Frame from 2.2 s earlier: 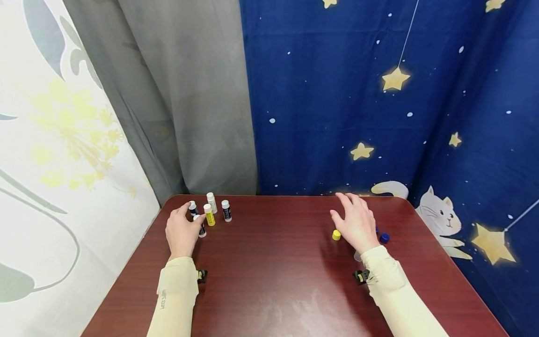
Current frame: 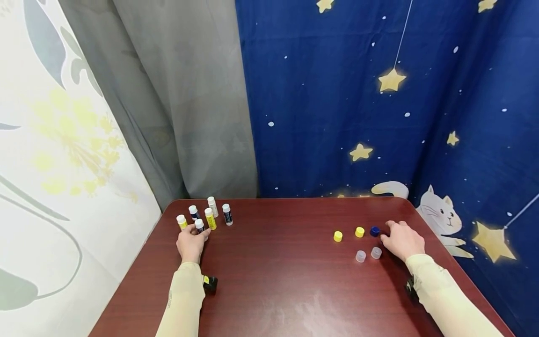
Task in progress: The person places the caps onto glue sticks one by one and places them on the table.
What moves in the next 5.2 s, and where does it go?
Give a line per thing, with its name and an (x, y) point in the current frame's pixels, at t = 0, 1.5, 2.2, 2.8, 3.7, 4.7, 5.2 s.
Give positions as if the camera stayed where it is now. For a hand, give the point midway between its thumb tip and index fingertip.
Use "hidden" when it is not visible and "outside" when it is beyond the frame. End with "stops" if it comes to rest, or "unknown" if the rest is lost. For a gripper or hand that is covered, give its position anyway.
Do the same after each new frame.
blue glue stick: (200, 228) (201, 227) (201, 224) (202, 222) (214, 218) (224, 216) (230, 215)
blue cap: hidden (388, 236) (388, 233) (383, 227) (371, 218) (354, 209) (345, 208)
left hand: (197, 228) (195, 226) (195, 223) (198, 221) (210, 217) (221, 214) (229, 213)
right hand: (381, 232) (383, 239) (382, 235) (376, 228) (365, 217) (348, 209) (341, 207)

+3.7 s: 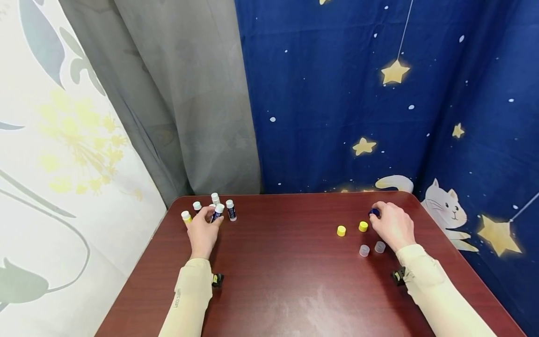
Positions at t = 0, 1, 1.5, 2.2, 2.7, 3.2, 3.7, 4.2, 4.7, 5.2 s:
blue glue stick: (216, 214) (227, 212) (233, 211) (242, 211) (244, 212) (248, 212) (253, 213) (260, 214) (264, 216) (265, 216)
blue cap: (374, 213) (357, 204) (348, 203) (343, 200) (334, 199) (329, 197) (323, 197) (317, 197) (311, 197) (305, 198)
left hand: (213, 213) (224, 210) (231, 209) (241, 210) (243, 210) (248, 211) (253, 212) (259, 213) (262, 215) (263, 215)
right hand: (369, 213) (351, 204) (343, 202) (337, 199) (329, 197) (323, 196) (318, 195) (311, 196) (306, 196) (300, 197)

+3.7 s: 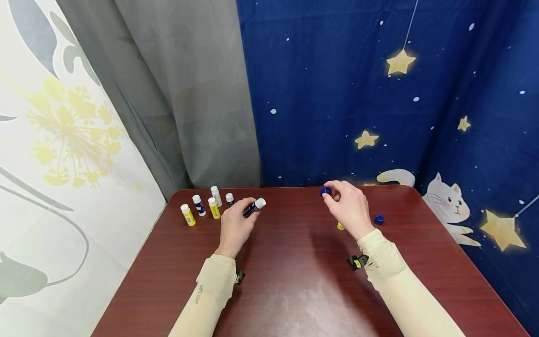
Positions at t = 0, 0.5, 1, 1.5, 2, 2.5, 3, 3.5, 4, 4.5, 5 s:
blue glue stick: (253, 208) (260, 210) (264, 211) (266, 211) (267, 211) (269, 212) (270, 213) stops
blue cap: (325, 192) (319, 192) (313, 193) (307, 193) (300, 196) (295, 199) (288, 204) (286, 205) stops
left hand: (253, 207) (259, 209) (263, 210) (264, 210) (266, 210) (267, 210) stops
right hand: (319, 191) (313, 191) (307, 191) (301, 192) (295, 194) (290, 198) (283, 203) (281, 205) stops

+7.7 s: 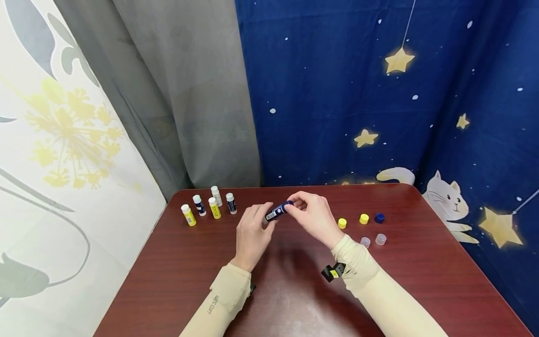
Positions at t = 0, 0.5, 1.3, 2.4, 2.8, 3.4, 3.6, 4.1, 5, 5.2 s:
blue glue stick: (275, 213) (283, 207) (297, 206) (328, 206) (334, 207) (359, 212) (367, 213) (386, 214) (410, 218) (414, 219)
blue cap: (287, 205) (297, 200) (310, 199) (341, 199) (348, 200) (373, 205) (380, 205) (398, 206) (422, 209) (426, 209)
left hand: (271, 211) (265, 209) (255, 204) (239, 204) (235, 205) (227, 205) stops
right hand: (283, 205) (292, 200) (305, 199) (335, 200) (342, 201) (367, 206) (375, 206) (394, 207) (416, 211) (421, 211)

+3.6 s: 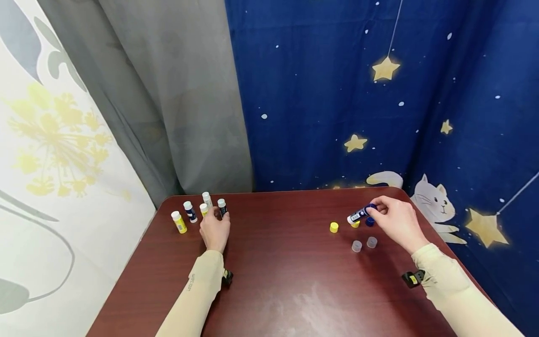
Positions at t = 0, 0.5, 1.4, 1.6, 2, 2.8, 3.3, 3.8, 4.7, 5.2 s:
blue glue stick: (358, 215) (377, 216) (399, 220) (403, 220) (413, 222) (424, 224) stops
blue cap: (371, 208) (388, 208) (411, 211) (415, 211) (423, 213) (432, 215) stops
black glue stick: (223, 209) (223, 208) (222, 207) (223, 207) (222, 207) (222, 207) (225, 206) (232, 202) stops
left hand: (218, 210) (215, 209) (218, 207) (219, 207) (218, 207) (219, 208) (223, 207) (230, 203) stops
right hand: (366, 209) (384, 209) (405, 213) (410, 213) (417, 213) (425, 216) (431, 219) (427, 219) (428, 214) (424, 208)

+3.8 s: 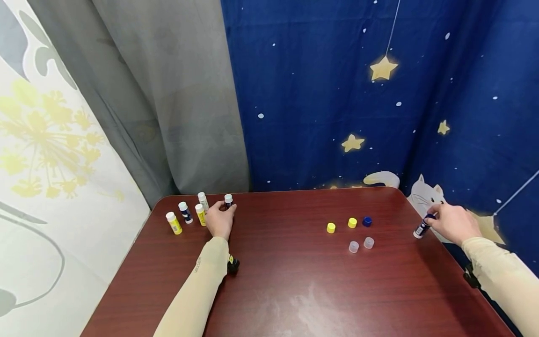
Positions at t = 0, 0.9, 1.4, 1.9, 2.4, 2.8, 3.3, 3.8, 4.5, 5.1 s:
black glue stick: (228, 203) (227, 201) (228, 200) (229, 198) (233, 197) (236, 198) (241, 198) (245, 197) (250, 197) (251, 197)
left hand: (226, 203) (226, 201) (225, 199) (226, 198) (230, 197) (233, 197) (239, 197) (243, 196) (249, 196) (249, 197)
right hand: (424, 219) (425, 214) (421, 208) (413, 205) (403, 207) (389, 211) (377, 218) (369, 230) (363, 240) (364, 243)

